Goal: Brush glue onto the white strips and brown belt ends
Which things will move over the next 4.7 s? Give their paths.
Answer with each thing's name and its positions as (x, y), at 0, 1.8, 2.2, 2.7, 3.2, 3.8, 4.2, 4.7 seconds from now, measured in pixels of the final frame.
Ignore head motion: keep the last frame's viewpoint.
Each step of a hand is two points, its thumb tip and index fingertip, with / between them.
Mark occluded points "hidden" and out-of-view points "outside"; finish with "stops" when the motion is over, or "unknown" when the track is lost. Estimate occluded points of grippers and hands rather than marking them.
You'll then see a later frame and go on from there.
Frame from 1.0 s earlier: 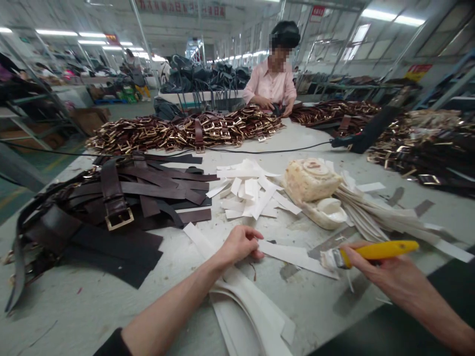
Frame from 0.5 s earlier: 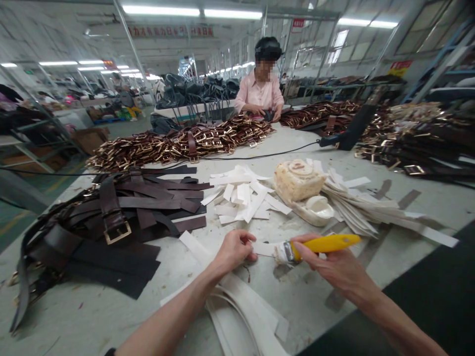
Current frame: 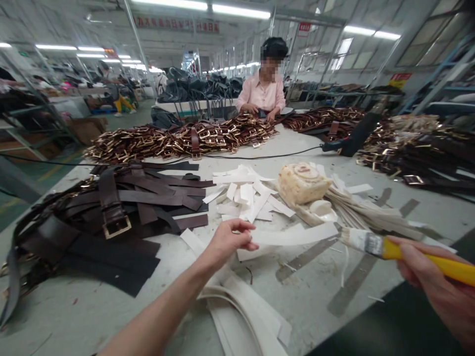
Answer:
yellow-handled glue brush: (405, 252) (382, 240) (290, 247) (344, 246) (312, 308) (301, 282) (336, 252) hidden
white strip: hidden (288, 259) (277, 262) (286, 259) (246, 216) stops
white strip: hidden hidden hidden hidden hidden (193, 249) (287, 269) (294, 256)
left hand: (252, 239)/(254, 230) (247, 259)/(254, 250) (247, 262)/(251, 243) (248, 265)/(256, 257) (224, 225)/(224, 211) (195, 253)/(197, 254) (273, 281)/(279, 269) (256, 265)/(267, 259)
right hand: (398, 251)/(394, 248) (396, 242)/(369, 233) (273, 243)/(271, 245) (325, 245)/(322, 248) (276, 330)/(274, 304) (276, 280)/(279, 269) (306, 243)/(315, 239) unknown

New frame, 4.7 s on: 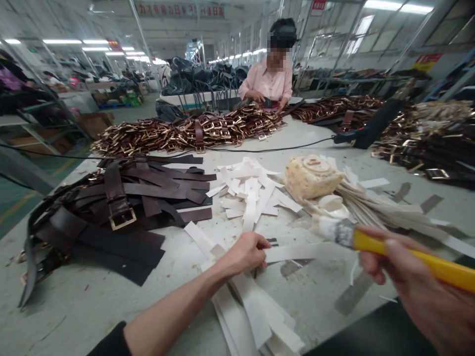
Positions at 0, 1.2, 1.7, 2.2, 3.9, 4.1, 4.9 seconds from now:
yellow-handled glue brush: hidden (366, 228) hidden hidden hidden (389, 278) (350, 266)
white strip: (301, 252) (307, 253) (242, 213) (242, 213) (242, 213) (242, 213) hidden
white strip: hidden hidden hidden (299, 276) (298, 237) (289, 220) hidden
left hand: (261, 259)/(272, 253) (263, 259)/(273, 248) (239, 212)/(235, 198) (251, 250)/(259, 244) (258, 245)/(260, 232) (256, 236)/(256, 227) (257, 251)/(259, 244)

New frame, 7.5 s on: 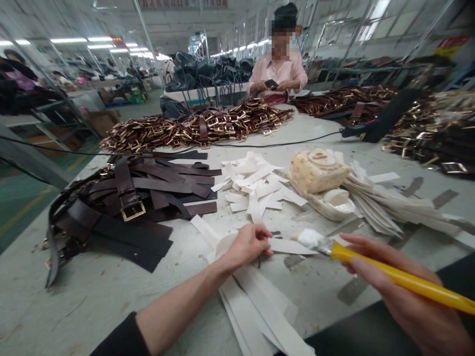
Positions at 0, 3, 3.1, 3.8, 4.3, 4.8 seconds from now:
yellow-handled glue brush: hidden hidden (337, 254) (302, 245) (320, 253) (442, 298)
white strip: hidden (301, 268) (296, 264) (289, 262) (294, 267) (295, 261)
left hand: (268, 247)/(274, 241) (259, 243)/(262, 242) (255, 243)/(261, 241) (251, 253)/(263, 238) (252, 248)/(263, 240) (251, 247)/(261, 239)

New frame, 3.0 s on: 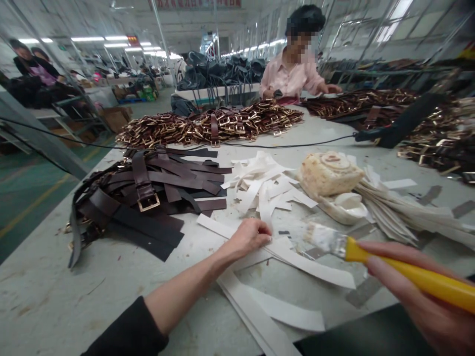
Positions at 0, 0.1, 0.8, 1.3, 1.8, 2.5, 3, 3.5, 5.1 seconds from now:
yellow-handled glue brush: hidden (350, 253) (313, 243) (332, 252) (460, 302) (393, 291) (395, 284) (397, 278) outside
white strip: (310, 267) (306, 263) (300, 261) (305, 266) (302, 259) (301, 264) (317, 261) (277, 203) (277, 203)
white strip: hidden hidden hidden hidden hidden hidden hidden (314, 277) (235, 188)
left hand: (269, 240)/(272, 240) (264, 240)/(270, 238) (260, 249)/(272, 235) (262, 245)/(272, 237) (260, 243)/(270, 236) (266, 240)/(270, 239) (268, 233)/(266, 232) (276, 239)/(279, 236) (238, 230)/(245, 228)

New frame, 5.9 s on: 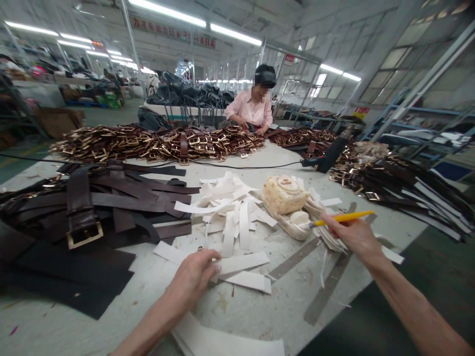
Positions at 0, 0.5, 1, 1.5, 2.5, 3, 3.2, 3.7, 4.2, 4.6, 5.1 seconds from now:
yellow-handled glue brush: (341, 219) (342, 237) (302, 241) (258, 245) hidden hidden hidden (257, 258) (259, 245) (317, 229) (320, 246)
white strip: (239, 262) (246, 268) (252, 271) (253, 271) (231, 230) stops
white strip: hidden hidden hidden hidden (194, 269) (198, 265) (207, 271) (243, 268) (242, 265) (247, 262) (213, 198)
left hand: (215, 268)/(220, 263) (219, 271)/(219, 257) (217, 275)/(221, 259) (217, 275)/(220, 260) (172, 244)/(175, 232) (164, 264)/(163, 259) (176, 275)/(173, 278) (212, 279)/(220, 264) (212, 275)/(217, 262) (212, 271)/(215, 265) (194, 259)/(199, 251)
right hand: (325, 213)/(331, 227) (332, 240)/(325, 230) unknown

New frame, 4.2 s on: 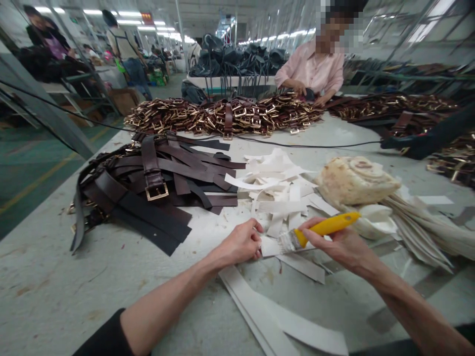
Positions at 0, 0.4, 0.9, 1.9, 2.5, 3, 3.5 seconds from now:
yellow-handled glue brush: (319, 229) (410, 228) (412, 249) (303, 233) (409, 233) (408, 254) (313, 239)
white strip: (289, 244) (300, 243) (263, 171) hidden hidden hidden hidden
white strip: hidden hidden hidden (280, 244) (278, 232) (264, 183) (264, 183)
white strip: (298, 264) (298, 264) (298, 264) (298, 264) (298, 264) (291, 260) (288, 261)
left hand: (259, 246)/(264, 235) (266, 243)/(267, 238) (241, 227)/(246, 221) (249, 244)/(257, 230) (255, 233)/(259, 227) (250, 241)/(254, 233) (246, 245)/(256, 240)
right hand: (305, 231)/(303, 235) (388, 225)/(388, 229) (402, 244)/(405, 241) (284, 232)/(283, 236) (383, 229)/(383, 235) (373, 246)/(369, 246) (287, 237)/(285, 239)

